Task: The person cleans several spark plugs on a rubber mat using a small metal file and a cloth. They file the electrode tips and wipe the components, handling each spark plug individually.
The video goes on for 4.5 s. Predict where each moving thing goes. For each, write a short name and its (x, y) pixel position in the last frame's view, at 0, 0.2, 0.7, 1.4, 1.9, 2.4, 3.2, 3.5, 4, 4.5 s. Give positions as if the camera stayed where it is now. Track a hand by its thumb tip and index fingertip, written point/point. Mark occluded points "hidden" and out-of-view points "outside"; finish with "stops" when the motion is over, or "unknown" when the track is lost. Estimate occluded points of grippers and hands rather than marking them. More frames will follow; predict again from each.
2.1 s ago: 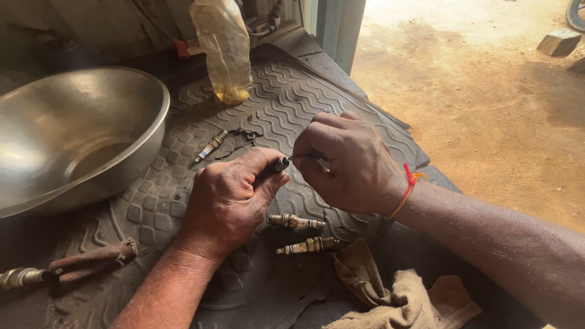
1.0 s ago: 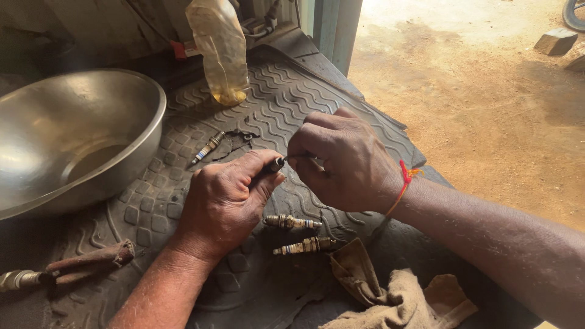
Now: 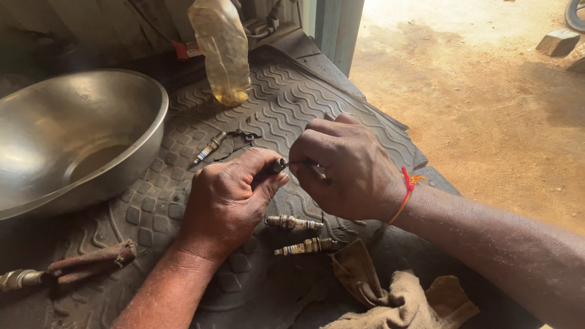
spark plug with dark threaded tip: (272, 168) (272, 169) (272, 170) (273, 166) (246, 154) (268, 169) (276, 175) (278, 173) (277, 177) (279, 172)
small flat metal file: (302, 163) (303, 163) (302, 161) (312, 146) (292, 170) (314, 144) (294, 161) (290, 162) (294, 160) (288, 158)
left hand: (286, 174)/(278, 156) (288, 175)/(277, 158) (283, 176)/(279, 150) (286, 175)/(275, 160) (262, 157)/(252, 148) (283, 173)/(276, 159) (285, 181)/(281, 172) (285, 180)/(277, 179) (288, 182)/(281, 176) (282, 177)/(275, 181)
right hand: (296, 170)/(300, 167) (296, 170)/(300, 166) (297, 169)/(298, 163) (300, 152)/(304, 145) (310, 177)/(291, 173) (314, 144)/(321, 140) (297, 166)/(297, 155) (294, 165)/(294, 157) (296, 163)/(296, 157) (290, 162)/(293, 155)

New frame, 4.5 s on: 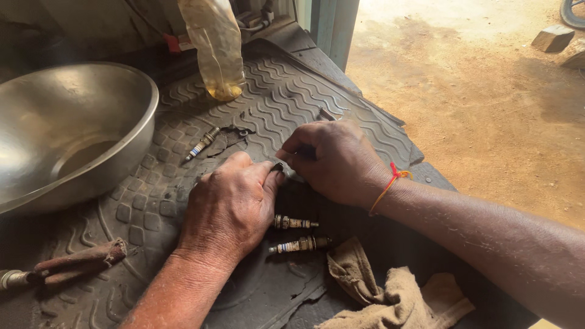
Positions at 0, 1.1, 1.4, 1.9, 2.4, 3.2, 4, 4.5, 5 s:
spark plug with dark threaded tip: (274, 169) (256, 166) (257, 166) (259, 168) stops
small flat metal file: (284, 155) (287, 162) (283, 164) (283, 169) (280, 168) stops
left hand: (278, 175)/(270, 179) (260, 165)/(265, 161) (263, 170)/(271, 160) (265, 168)/(273, 161) stops
right hand: (286, 159)/(288, 152) (297, 160)/(292, 155) (294, 161)/(287, 156) (294, 168)/(285, 165) (291, 168)/(283, 165) (290, 167)/(282, 163) (289, 172)/(281, 163) stops

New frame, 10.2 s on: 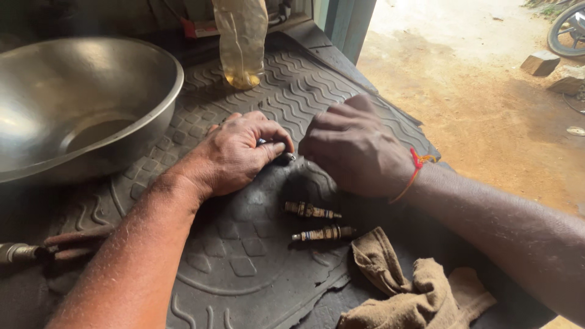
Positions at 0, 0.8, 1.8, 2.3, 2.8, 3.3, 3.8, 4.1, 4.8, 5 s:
spark plug with dark threaded tip: (279, 153) (279, 153) (280, 154) (280, 155) (276, 156) (275, 158) (273, 157) (270, 157) (266, 159) (270, 162)
small flat metal file: (300, 158) (297, 155) (301, 159) (301, 156) (291, 155) (293, 156) (290, 162) (289, 159) (307, 150) (311, 149)
left hand: (284, 150)/(290, 149) (284, 151)/(289, 151) (287, 150)/(291, 150) (285, 154)/(290, 151) (278, 158)/(286, 151) (278, 161)/(285, 152) (276, 161)/(283, 152) (273, 163)/(282, 154) (272, 175)/(276, 152) (278, 172)/(281, 155)
right hand: (309, 158)/(303, 156) (310, 159)/(301, 152) (307, 160)/(306, 154) (307, 157)/(305, 152) (299, 158)/(300, 152) (297, 156)/(297, 150) (299, 165)/(296, 163) (298, 162)/(297, 161) (315, 155)/(307, 145) (318, 153)/(306, 134)

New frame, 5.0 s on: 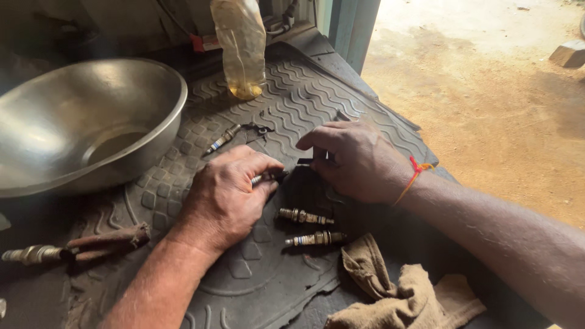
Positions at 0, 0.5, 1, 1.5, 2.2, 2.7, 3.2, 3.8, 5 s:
spark plug with dark threaded tip: (268, 176) (272, 176) (276, 175) (274, 175) (274, 175) (275, 176) (275, 174) (275, 174) (282, 174)
small flat metal file: (307, 162) (297, 162) (292, 166) (292, 166) (293, 159) (289, 167) (292, 160) stops
left hand: (275, 185)/(278, 168) (277, 183)/(272, 170) (279, 181)/(272, 174) (279, 182)/(273, 175) (278, 184)/(273, 175) (278, 185)/(275, 173) (278, 183)/(276, 173) (278, 180)/(275, 173) (283, 179)/(276, 183)
right hand: (314, 165)/(302, 148) (307, 168)/(306, 163) (295, 170)/(300, 163) (297, 168)/(301, 163) (297, 161)/(303, 157) (297, 170)/(299, 164) (298, 162)/(298, 157) (294, 169)/(299, 161) (293, 162)/(300, 159)

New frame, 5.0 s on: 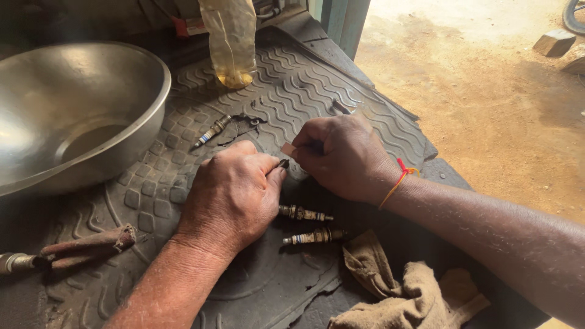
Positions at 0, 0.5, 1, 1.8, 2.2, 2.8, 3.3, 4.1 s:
small flat metal file: (289, 150) (288, 151) (292, 150) (290, 147) (288, 151) (308, 146) (296, 157) (292, 157)
left hand: (283, 170)/(275, 174) (282, 168)/(273, 174) (287, 170)/(277, 173) (284, 169)/(276, 172) (285, 171)/(278, 172) (281, 172)/(278, 158) stops
right hand: (293, 152)/(300, 149) (292, 155)/(297, 148) (292, 151)/(305, 150) (290, 150)/(301, 145) (288, 153)/(301, 150) (307, 149)/(320, 143) (305, 160)/(307, 154) (300, 161)/(305, 155)

